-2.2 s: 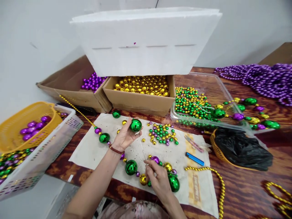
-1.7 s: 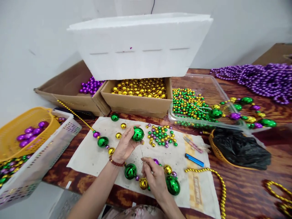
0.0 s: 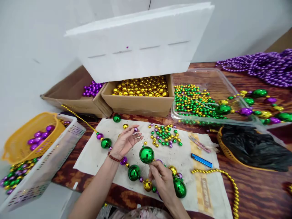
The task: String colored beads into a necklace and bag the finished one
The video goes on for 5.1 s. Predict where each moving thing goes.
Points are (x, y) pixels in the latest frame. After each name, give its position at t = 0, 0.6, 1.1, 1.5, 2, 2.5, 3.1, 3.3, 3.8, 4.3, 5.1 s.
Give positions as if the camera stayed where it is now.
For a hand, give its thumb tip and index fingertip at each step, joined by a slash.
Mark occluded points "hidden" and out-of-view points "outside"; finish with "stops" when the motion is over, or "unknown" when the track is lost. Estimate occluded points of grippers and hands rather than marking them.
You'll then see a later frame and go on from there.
large green bead: (146, 155) (142, 153) (136, 149) (145, 159) (146, 159) (160, 149) (144, 158) (143, 156) (145, 161) stops
medium gold bead: (121, 137) (121, 137) (121, 137) (121, 137) (121, 137) (121, 137) (121, 137) (121, 137) (121, 135) (122, 137) (135, 129)
small purple bead: (136, 130) (133, 131) hidden hidden hidden hidden hidden hidden (139, 150) stops
long threading needle: (140, 139) (137, 139) (146, 138) (153, 137) (164, 135) (219, 100) (218, 100) (217, 100) (216, 99) (174, 127) (146, 145)
left hand: (135, 130)/(138, 126) (133, 132)/(134, 127) (135, 134)/(138, 136) (155, 145)/(156, 152) (155, 146)/(153, 154) (169, 131)/(172, 135) (146, 144)/(147, 150) (143, 145)/(144, 149) (123, 133)/(123, 131) (123, 130)/(121, 128) (133, 125)/(134, 125)
right hand: (151, 166)/(149, 172) (149, 163)/(147, 166) (145, 158)/(147, 154) (153, 142)/(152, 143) (160, 136)/(160, 138) (190, 122)/(185, 127) unknown

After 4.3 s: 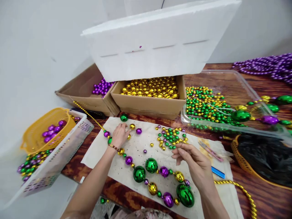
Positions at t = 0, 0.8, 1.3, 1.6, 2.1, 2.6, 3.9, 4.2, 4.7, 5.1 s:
medium gold bead: (128, 136) (143, 130) (146, 128) (146, 128) (146, 129) (147, 129) (161, 149) (157, 152) (156, 152) (163, 150)
small green bead: hidden hidden hidden hidden hidden hidden (152, 128) (142, 127) (145, 129) (161, 141)
long threading needle: (187, 132) (153, 147) (154, 150) (154, 152) (154, 152) (153, 152) (155, 137) (152, 144) (150, 139) (153, 140)
left hand: (130, 130)/(128, 128) (141, 126)/(142, 126) (144, 126)/(145, 122) (144, 126)/(146, 123) (144, 127)/(146, 123) (144, 128)/(147, 123) (152, 128)/(153, 127) (142, 126)/(144, 122) (147, 130)/(146, 126) (139, 131)/(140, 130)
right hand: (180, 149)/(177, 147) (159, 159)/(155, 161) (159, 163)/(155, 165) (159, 163)/(155, 164) (159, 163)/(155, 165) (159, 163)/(155, 165) (164, 158)/(159, 159) (161, 160)/(156, 160) (160, 160)/(156, 160) (163, 157)/(161, 160)

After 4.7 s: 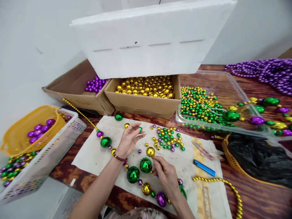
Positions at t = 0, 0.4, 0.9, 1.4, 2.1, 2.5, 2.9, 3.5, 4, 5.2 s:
medium gold bead: (151, 152) (157, 150) (153, 152) (150, 155) (150, 153) (149, 149) (151, 152) (154, 152) (155, 153) (150, 150)
medium purple bead: hidden (134, 131) (137, 127) (140, 124) (141, 127) (145, 132) (148, 139) (149, 137) (147, 138) (142, 136)
small green bead: (140, 129) (155, 141) (151, 143) (147, 145) (147, 144) (146, 140) (148, 145) (151, 144) (151, 144) (146, 143)
long threading needle: (145, 139) (148, 140) (151, 140) (145, 140) (145, 138) (147, 144) (150, 147) (152, 145) (149, 142) (145, 141)
left hand: (142, 130)/(141, 126) (134, 131)/(135, 129) (140, 127)/(139, 122) (138, 122)/(139, 122) (140, 126)/(140, 123) (143, 132)/(144, 127) (145, 131)/(149, 128) (154, 129)/(152, 126) (139, 125)/(140, 122) (138, 128)/(136, 122)
right hand: (155, 160)/(150, 161) (157, 158)/(155, 160) (155, 160)/(153, 164) (153, 163)/(150, 166) (152, 160)/(149, 163) (152, 158)/(149, 158) (154, 157)/(150, 160) (159, 157)/(155, 162) (160, 159)/(157, 162) (153, 155)/(151, 159)

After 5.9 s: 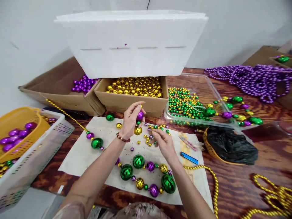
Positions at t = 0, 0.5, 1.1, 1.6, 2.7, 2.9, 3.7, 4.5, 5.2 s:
large green bead: (110, 117) (110, 117) (110, 117) (110, 117) (110, 117) (110, 117) (110, 117) (118, 112) (118, 113)
medium gold bead: (138, 130) (129, 137) (128, 131) (125, 139) (128, 148) (127, 151) stops
medium purple bead: (140, 115) (138, 126) (137, 121) (133, 130) (125, 139) (123, 141) (121, 143) stops
small green bead: (138, 123) hidden hidden hidden hidden (122, 148) stops
small gold bead: (141, 106) (142, 119) (144, 112) (140, 120) hidden hidden (122, 137) stops
long threading needle: (142, 103) (147, 103) (154, 103) (155, 107) (159, 75) (161, 74) (138, 115) (134, 136) (132, 136)
left hand: (142, 106)/(144, 104) (145, 119)/(145, 114) (147, 113)/(149, 115) (142, 121)/(142, 123) (126, 132)/(127, 131) (124, 136)/(126, 135) (113, 115)/(108, 117) (113, 108)/(117, 109) (113, 110)/(116, 106)
right hand: (152, 131)/(149, 131) (143, 114)/(143, 116) (156, 98)/(156, 101) (148, 109)/(148, 111) (153, 92)/(150, 98) (151, 92)/(149, 95) (141, 130)/(139, 131) (138, 144)/(134, 146) (137, 145)/(133, 147)

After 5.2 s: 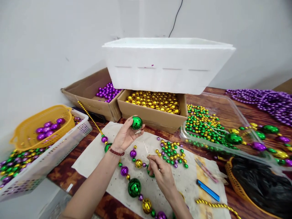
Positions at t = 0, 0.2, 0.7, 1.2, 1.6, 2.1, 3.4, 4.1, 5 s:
large green bead: (136, 123) (138, 126) (139, 132) (133, 130) (137, 135) (132, 129) (137, 136) (150, 146) (171, 145)
long threading needle: (146, 149) (146, 149) (146, 151) (142, 150) (144, 151) (144, 152) (144, 150) (144, 131) (171, 131)
left hand: (134, 120)/(136, 116) (137, 124)/(138, 118) (137, 131)/(138, 124) (131, 129)/(132, 122) (134, 134)/(136, 126) (127, 129)/(126, 125) (132, 135)/(133, 128) (148, 147)/(149, 137) (162, 136)/(161, 136)
right hand: (151, 160)/(146, 161) (149, 157)/(144, 158) (148, 157)/(143, 158) (150, 163)/(145, 165) (148, 158)/(144, 160) (151, 164)/(146, 165) (149, 159)/(146, 164) (152, 154)/(150, 159) (172, 155)/(170, 159)

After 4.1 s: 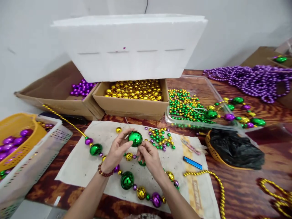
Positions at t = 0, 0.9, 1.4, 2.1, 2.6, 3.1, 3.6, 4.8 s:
large green bead: (135, 139) (157, 133) (142, 142) (141, 144) (137, 140) (130, 130) hidden (126, 135)
small purple bead: hidden hidden (125, 121) (123, 125) (127, 128) hidden hidden (131, 140)
long threading needle: (128, 125) (155, 120) (136, 134) (133, 133) (129, 127) (140, 111) (163, 119) (133, 129)
left hand: (132, 141)/(134, 130) (149, 126)/(148, 125) (126, 120)/(128, 119) (124, 121)/(127, 122) (124, 118)/(134, 123) (139, 117)/(141, 124) (139, 131)/(138, 135) (120, 127)/(119, 123)
right hand: (138, 146)/(138, 151) (158, 143)/(157, 146) (148, 150)/(148, 155) (148, 152)/(148, 158) (143, 147)/(144, 152) (143, 122)/(140, 119) (165, 116)/(164, 120) (137, 137)/(135, 139)

